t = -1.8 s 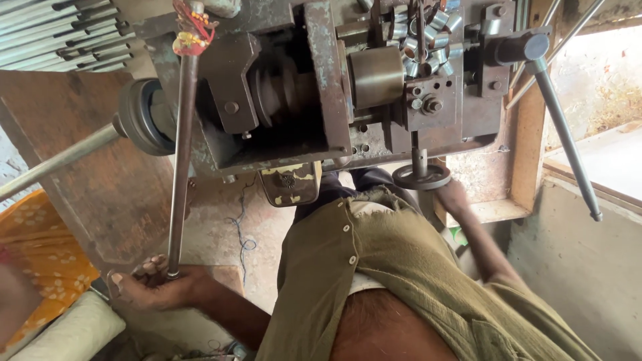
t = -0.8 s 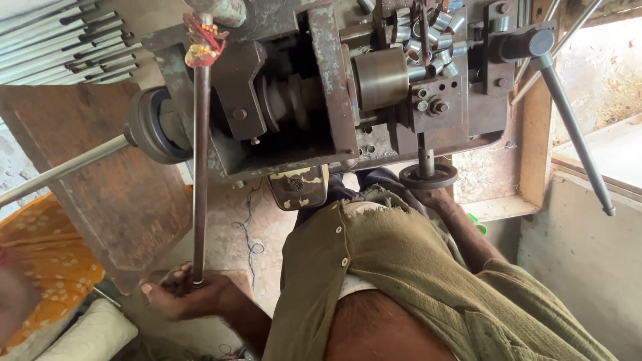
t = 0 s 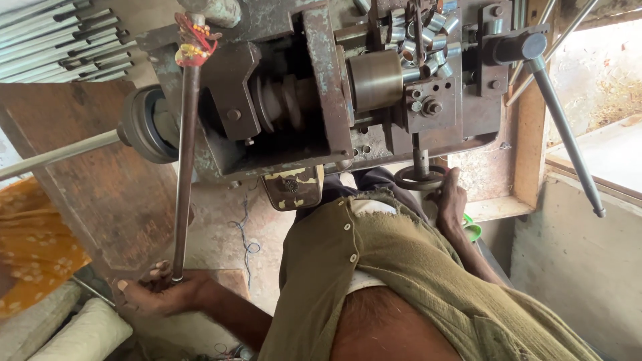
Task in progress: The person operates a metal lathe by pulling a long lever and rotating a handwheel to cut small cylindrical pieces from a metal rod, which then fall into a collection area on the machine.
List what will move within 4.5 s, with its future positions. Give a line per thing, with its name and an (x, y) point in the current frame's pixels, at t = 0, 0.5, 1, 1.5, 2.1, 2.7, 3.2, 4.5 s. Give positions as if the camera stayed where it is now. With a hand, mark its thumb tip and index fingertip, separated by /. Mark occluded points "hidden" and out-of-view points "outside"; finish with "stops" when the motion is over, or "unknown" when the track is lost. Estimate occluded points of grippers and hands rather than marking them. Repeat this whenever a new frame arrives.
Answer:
left hand: (146, 272)/(117, 284) (130, 282)/(126, 276) (146, 281)/(125, 282) (137, 278)/(124, 270) (149, 264)/(118, 283) (124, 287)/(135, 272) (124, 284)/(135, 273) (151, 265)/(121, 282)
right hand: (461, 172)/(435, 178) (472, 168)/(440, 180) (434, 174)/(422, 188) (421, 209)/(411, 206) (402, 193)/(398, 188) (460, 172)/(432, 175) (471, 163)/(445, 189) (406, 189)/(398, 179)

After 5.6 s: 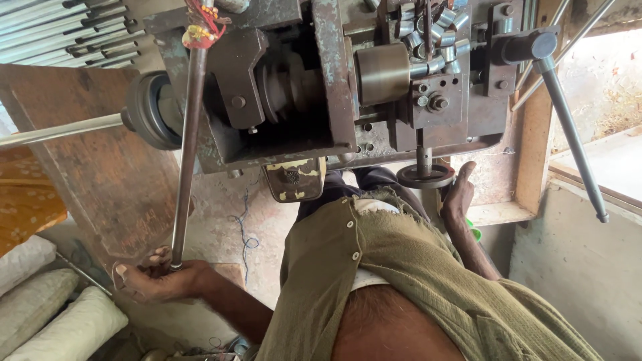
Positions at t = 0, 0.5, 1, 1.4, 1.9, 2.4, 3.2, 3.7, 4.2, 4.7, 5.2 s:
left hand: (132, 268)/(124, 263) (141, 265)/(122, 263) (147, 274)/(117, 289) (129, 270)/(118, 263) (125, 273)/(130, 259) (134, 266)/(124, 262) (146, 267)/(124, 264) (163, 256)/(134, 275) (120, 272)/(141, 262) (126, 274)/(141, 256) (128, 275)/(141, 259)
right hand: (477, 161)/(445, 186) (391, 179)/(391, 184) (397, 179)/(403, 172) (403, 194)/(403, 189) (454, 177)/(432, 184) (475, 164)/(445, 187) (439, 185)/(429, 186) (408, 180)/(409, 174) (403, 185)/(399, 186) (475, 163)/(445, 185) (467, 164)/(443, 180)

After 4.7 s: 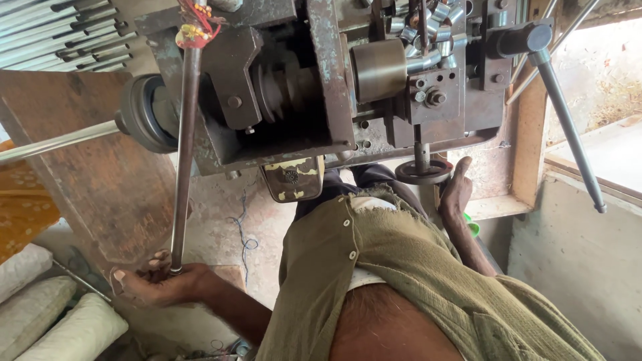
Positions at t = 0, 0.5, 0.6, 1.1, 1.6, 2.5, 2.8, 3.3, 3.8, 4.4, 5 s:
left hand: (122, 278)/(136, 259) (124, 279)/(137, 263) (125, 279)/(139, 263) (137, 270)/(123, 274) (121, 283)/(119, 273) (121, 275)/(131, 261) (122, 275)/(132, 262) (145, 265)/(122, 268) (165, 262)/(139, 280) (120, 275)/(104, 276) (139, 264)/(114, 267)
right hand: (471, 158)/(442, 181) (463, 159)/(439, 176) (428, 172)/(420, 181) (413, 192)/(405, 191) (396, 185)/(398, 185) (468, 163)/(437, 169) (476, 155)/(445, 182) (391, 172)/(391, 177) (418, 174)/(410, 170) (409, 173)/(407, 167) (468, 161)/(434, 173)

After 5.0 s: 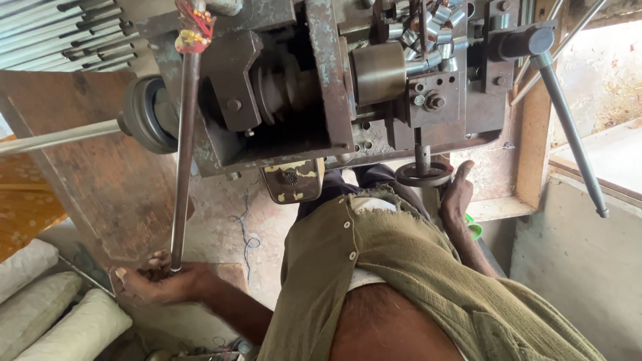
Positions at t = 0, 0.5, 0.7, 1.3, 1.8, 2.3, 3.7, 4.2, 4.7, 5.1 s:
left hand: (144, 263)/(119, 266) (149, 264)/(125, 267) (148, 262)/(124, 263) (163, 261)/(135, 274) (147, 254)/(117, 269) (124, 275)/(130, 262) (146, 266)/(121, 265) (138, 267)/(115, 272) (145, 259)/(116, 269) (132, 265)/(122, 257)
right hand: (473, 164)/(438, 175) (468, 159)/(437, 175) (399, 183)/(398, 189) (409, 174)/(404, 175) (435, 181)/(431, 174) (465, 167)/(438, 168) (400, 182)/(392, 181) (418, 189)/(414, 180) (452, 170)/(430, 178) (472, 160)/(437, 169)

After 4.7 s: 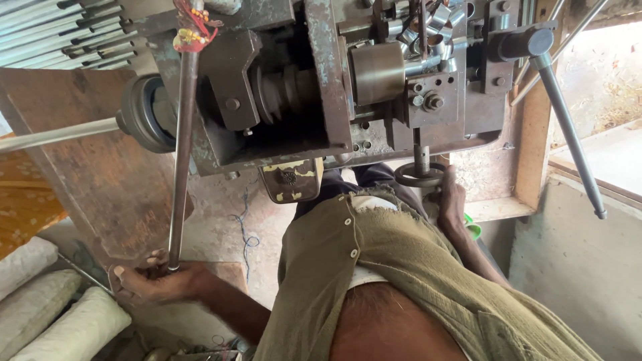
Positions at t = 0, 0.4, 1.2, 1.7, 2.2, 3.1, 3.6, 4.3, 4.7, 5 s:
left hand: (142, 256)/(113, 266) (129, 263)/(119, 255) (150, 256)/(121, 270) (145, 259)/(119, 272) (146, 253)/(114, 267) (120, 271)/(121, 260) (142, 266)/(117, 268) (152, 254)/(118, 274) (118, 273)/(119, 260) (148, 252)/(117, 270)
right hand: (451, 170)/(429, 178) (471, 160)/(437, 168) (439, 189)/(425, 185) (400, 176)/(402, 176) (391, 185)/(393, 186) (474, 158)/(444, 184) (421, 170)/(419, 173) (394, 185)/(387, 179) (398, 188)/(394, 181) (467, 167)/(438, 170)

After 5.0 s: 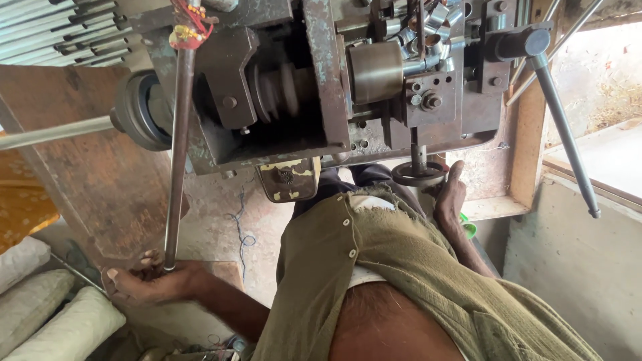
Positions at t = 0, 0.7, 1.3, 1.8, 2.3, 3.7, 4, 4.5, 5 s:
left hand: (144, 253)/(113, 273) (142, 260)/(112, 274) (135, 264)/(108, 266) (127, 278)/(115, 266) (118, 277)/(127, 262) (149, 251)/(117, 267) (153, 262)/(127, 272) (118, 275)/(123, 258) (119, 276)/(121, 256)
right hand: (464, 167)/(435, 170) (466, 160)/(430, 166) (421, 196)/(407, 190) (394, 183)/(386, 182) (415, 179)/(408, 185) (438, 185)/(428, 186) (411, 171)/(405, 171) (433, 176)/(428, 170) (464, 166)/(432, 171)

